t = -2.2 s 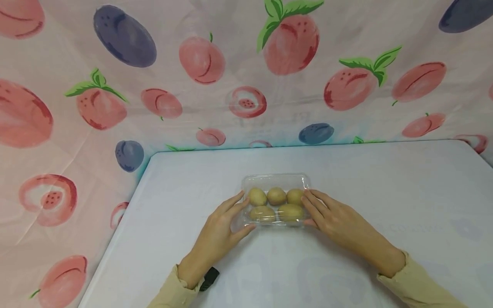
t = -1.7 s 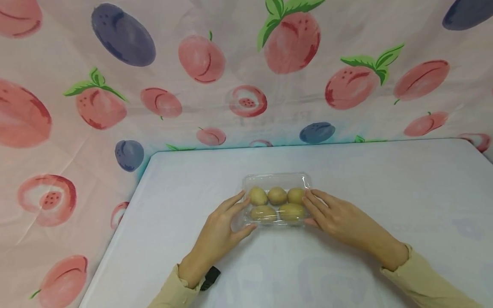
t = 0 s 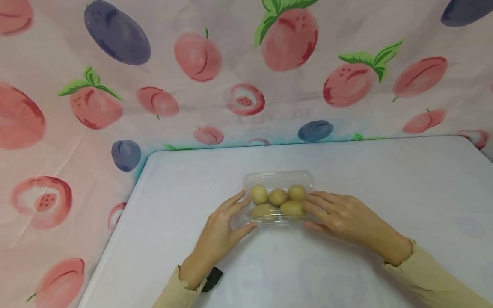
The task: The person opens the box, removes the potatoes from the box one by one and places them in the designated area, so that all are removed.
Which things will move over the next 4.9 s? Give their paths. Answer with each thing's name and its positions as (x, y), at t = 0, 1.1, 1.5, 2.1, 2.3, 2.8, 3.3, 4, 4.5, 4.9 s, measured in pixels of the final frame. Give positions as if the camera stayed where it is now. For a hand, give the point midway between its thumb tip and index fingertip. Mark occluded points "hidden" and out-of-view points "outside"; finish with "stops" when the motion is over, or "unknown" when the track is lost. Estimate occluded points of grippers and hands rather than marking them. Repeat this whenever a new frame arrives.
left hand: (255, 211) (255, 211) (255, 210) (251, 209) (249, 209) (250, 206) (248, 197) (244, 185) (246, 177) (246, 167)
right hand: (305, 213) (304, 207) (304, 203) (303, 202) (302, 202) (307, 198) (308, 194) (313, 187) (314, 178) (314, 170)

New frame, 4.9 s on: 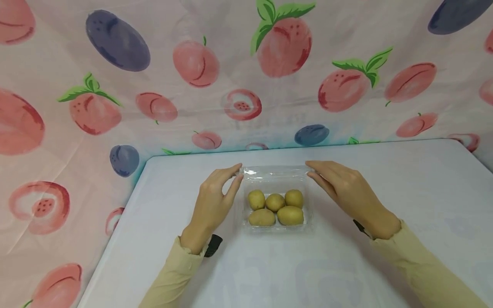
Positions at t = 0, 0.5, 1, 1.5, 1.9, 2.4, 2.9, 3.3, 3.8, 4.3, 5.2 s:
left hand: (243, 171) (240, 163) (240, 160) (239, 163) (241, 165) (240, 173) (238, 178) (238, 186) (239, 195) (243, 197) (245, 197)
right hand: (309, 172) (308, 159) (309, 155) (309, 153) (306, 154) (305, 161) (302, 168) (299, 176) (292, 186) (287, 195) (282, 211)

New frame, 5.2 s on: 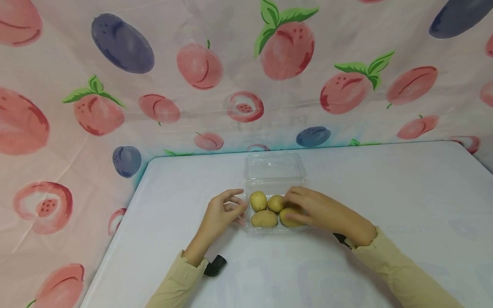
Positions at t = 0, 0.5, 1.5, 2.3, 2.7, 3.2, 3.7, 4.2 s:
large oval yellow potato: (291, 217) (291, 217) (291, 217) (292, 216) (294, 210) (298, 202) (305, 194) (314, 188)
right hand: (284, 212) (285, 218) (288, 221) (289, 218) (290, 210) (295, 204) (303, 196) (310, 191)

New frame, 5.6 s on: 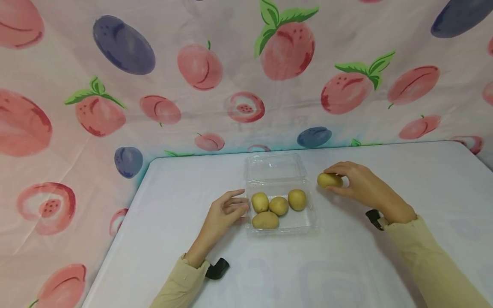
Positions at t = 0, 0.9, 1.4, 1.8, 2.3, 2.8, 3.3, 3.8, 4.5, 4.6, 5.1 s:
right hand: (326, 182) (330, 178) (331, 175) (331, 172) (333, 170) (333, 170) (328, 171) (317, 177) (306, 191) (304, 193) (297, 196)

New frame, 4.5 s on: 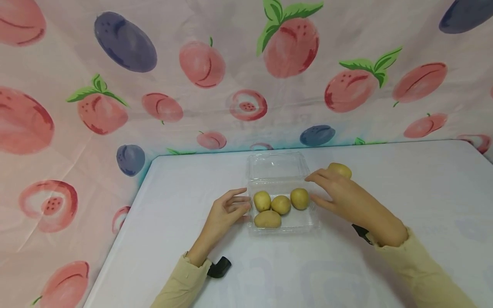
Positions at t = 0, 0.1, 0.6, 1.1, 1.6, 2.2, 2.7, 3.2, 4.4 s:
round yellow potato: (300, 198) (300, 198) (300, 198) (298, 199) (298, 199) (297, 202) (297, 201) (299, 198) (313, 188)
right hand: (309, 190) (307, 192) (299, 196) (296, 197) (296, 201) (298, 204) (297, 203) (298, 200) (311, 192)

